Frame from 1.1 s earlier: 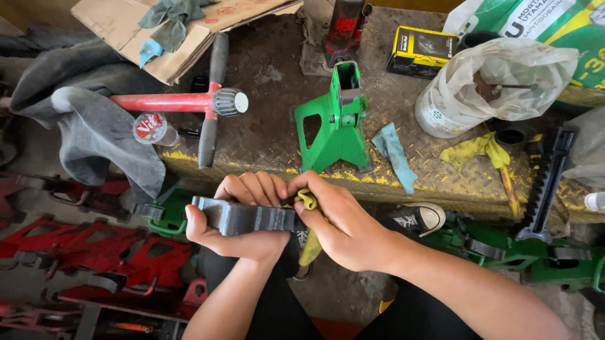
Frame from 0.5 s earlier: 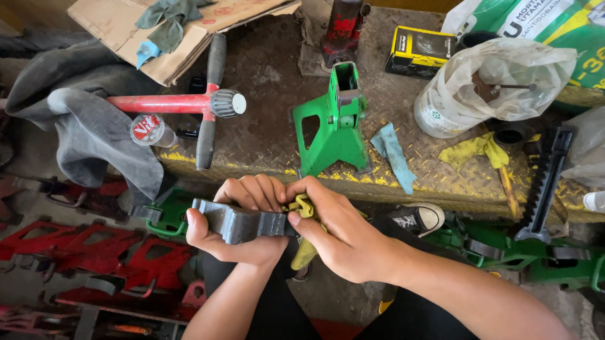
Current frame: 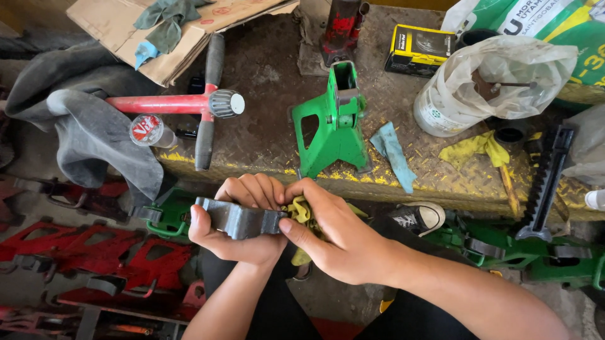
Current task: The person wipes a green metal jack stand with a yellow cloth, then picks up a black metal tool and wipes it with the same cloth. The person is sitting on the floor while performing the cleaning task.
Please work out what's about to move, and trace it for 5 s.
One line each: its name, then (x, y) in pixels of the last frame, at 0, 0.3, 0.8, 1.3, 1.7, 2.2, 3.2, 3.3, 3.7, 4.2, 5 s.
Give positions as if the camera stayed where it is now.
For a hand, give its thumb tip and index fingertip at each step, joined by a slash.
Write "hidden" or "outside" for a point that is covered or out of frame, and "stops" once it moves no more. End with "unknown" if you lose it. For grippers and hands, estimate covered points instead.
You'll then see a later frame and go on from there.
black toothed metal jack stand bar: (257, 222) (255, 223) (267, 201) (254, 201) (245, 192) (249, 193) (240, 195) (240, 194) (246, 193) (254, 194) (312, 221)
yellow wiping cloth: (302, 222) (299, 232) (299, 232) (322, 209) (322, 224) (327, 218) (314, 219) (315, 217) (312, 239) (317, 241) (306, 206)
left hand: (192, 212)/(247, 219) (180, 212)/(244, 217) (182, 175)/(242, 162) (188, 182)/(244, 182) (156, 165)/(213, 173) (163, 164)/(214, 172) (168, 162)/(224, 171) (165, 162)/(221, 171) (176, 157)/(228, 171) (189, 152)/(237, 170) (281, 160)/(305, 173)
right hand: (281, 224)/(284, 202) (289, 221)/(284, 204) (297, 195)/(287, 199) (319, 187)/(319, 181) (321, 212)/(301, 182) (321, 219)/(310, 175) (304, 220)/(316, 186) (303, 221)/(312, 185) (337, 249)/(308, 201) (353, 254)/(310, 218) (315, 220)/(309, 190)

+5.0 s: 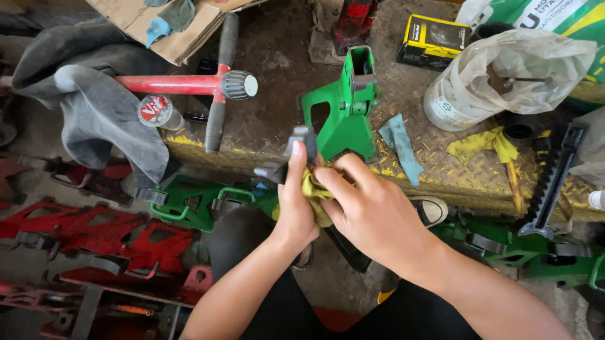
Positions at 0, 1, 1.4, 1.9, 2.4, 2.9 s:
black toothed metal jack stand bar: (320, 210) (330, 219) (332, 218) (331, 218) (337, 225) (335, 215)
yellow wiping cloth: (316, 194) (326, 198) (331, 180) (342, 142) (336, 149) (351, 154)
left hand: (291, 147)/(314, 162) (298, 154)/(335, 158) (297, 155)/(338, 162) (311, 158)/(340, 173) (328, 163)/(345, 188) (340, 177)/(349, 189)
right hand: (324, 208)/(319, 178) (328, 205)/(323, 176) (342, 184)/(334, 156) (350, 147)/(343, 112) (339, 140)/(341, 143) (358, 148)/(360, 141)

